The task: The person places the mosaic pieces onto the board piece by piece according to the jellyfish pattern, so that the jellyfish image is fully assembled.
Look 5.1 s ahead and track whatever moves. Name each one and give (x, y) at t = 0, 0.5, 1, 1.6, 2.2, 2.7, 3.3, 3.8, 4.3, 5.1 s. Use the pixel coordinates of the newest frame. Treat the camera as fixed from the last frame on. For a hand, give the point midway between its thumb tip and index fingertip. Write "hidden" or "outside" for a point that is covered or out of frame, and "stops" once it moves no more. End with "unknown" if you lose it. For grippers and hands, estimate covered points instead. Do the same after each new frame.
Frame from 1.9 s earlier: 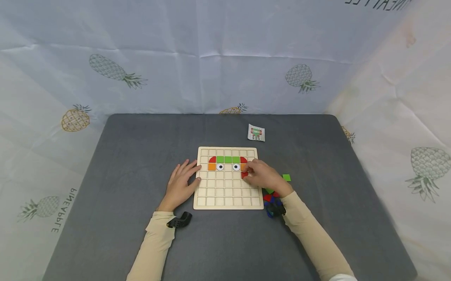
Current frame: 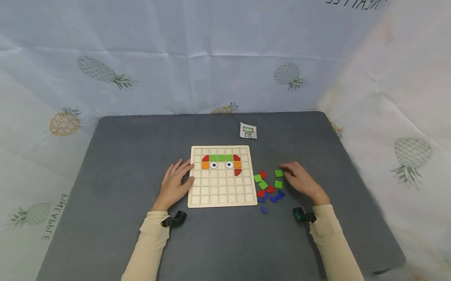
green square tile: (279, 173) (279, 172) (267, 158) (243, 153) (235, 161) (232, 169) (231, 173) stops
right hand: (284, 171) (281, 174) (271, 159) (245, 152) (236, 159) (232, 168) (229, 171) (229, 172) (230, 171) (250, 174)

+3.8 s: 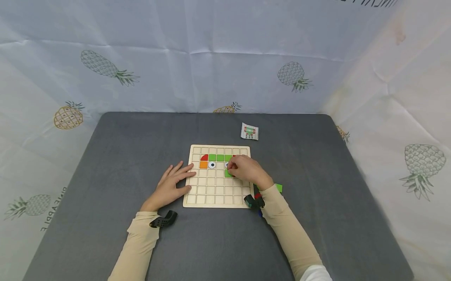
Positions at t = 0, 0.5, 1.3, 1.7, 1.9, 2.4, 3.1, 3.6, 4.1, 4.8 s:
green square tile: hidden hidden hidden hidden hidden hidden (262, 184) (262, 184) (262, 174) (262, 162)
green square tile: (256, 180) (256, 180) (256, 180) (256, 180) (255, 181) (255, 176) (255, 169) (255, 169) (256, 166) (255, 165)
right hand: (227, 172) (228, 171) (248, 175) (250, 178) (249, 179) (248, 173) (259, 176) (258, 176) (259, 163) (263, 164)

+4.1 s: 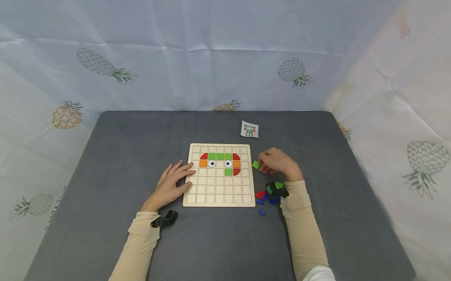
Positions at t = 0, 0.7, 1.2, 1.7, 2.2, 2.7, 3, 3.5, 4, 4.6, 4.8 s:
green square tile: (262, 172) (262, 160) (262, 151) (239, 152) (228, 155) (221, 165) (221, 169) (219, 172) stops
right hand: (260, 161) (263, 162) (261, 152) (240, 152) (228, 156) (221, 163) (221, 168) (218, 171) (219, 172) (244, 151) (252, 153)

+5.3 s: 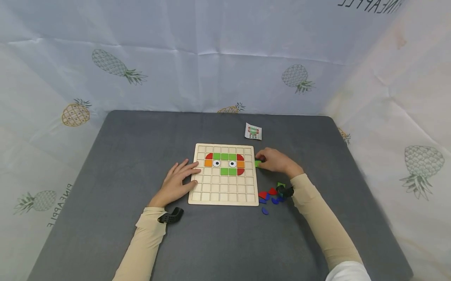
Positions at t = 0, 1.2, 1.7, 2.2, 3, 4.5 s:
green square tile: (258, 163) (225, 152) (219, 163) (217, 171) stops
right hand: (257, 163) (227, 150) (217, 163) (215, 169) (214, 170) (270, 154)

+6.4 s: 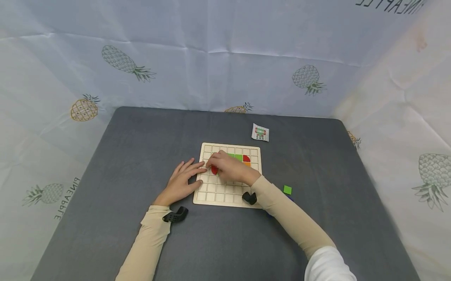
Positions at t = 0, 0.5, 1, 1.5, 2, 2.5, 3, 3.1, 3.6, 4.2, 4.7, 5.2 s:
green square tile: (288, 190) (288, 190) (288, 190) (288, 190) (288, 190) (288, 190) (288, 190) (288, 190) (287, 189) (288, 188) (283, 179) (274, 165)
small blue curved tile: hidden hidden hidden hidden hidden hidden (290, 199) (290, 199) (290, 199) (289, 197) (283, 186) (279, 180)
right hand: (213, 170) (211, 173) (211, 173) (230, 161) (239, 160) (262, 158) (279, 167) (282, 170) (289, 188) (288, 190) (283, 180) (274, 166)

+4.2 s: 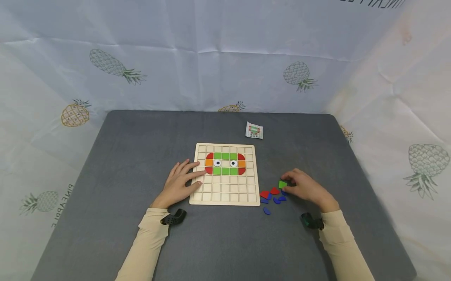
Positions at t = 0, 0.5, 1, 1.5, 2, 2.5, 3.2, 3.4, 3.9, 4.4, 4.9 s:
green square tile: (283, 184) (278, 175) (268, 162) (250, 153) (231, 162) (227, 175) (225, 180) stops
small blue curved tile: (284, 193) (278, 182) (273, 177) (273, 177) (273, 177) (273, 177) (273, 177) (273, 177) (273, 177) (273, 177) hidden
right hand: (284, 186) (278, 176) (268, 163) (251, 154) (234, 162) (227, 174) (226, 179) (226, 180) (231, 175) (258, 167) (263, 180)

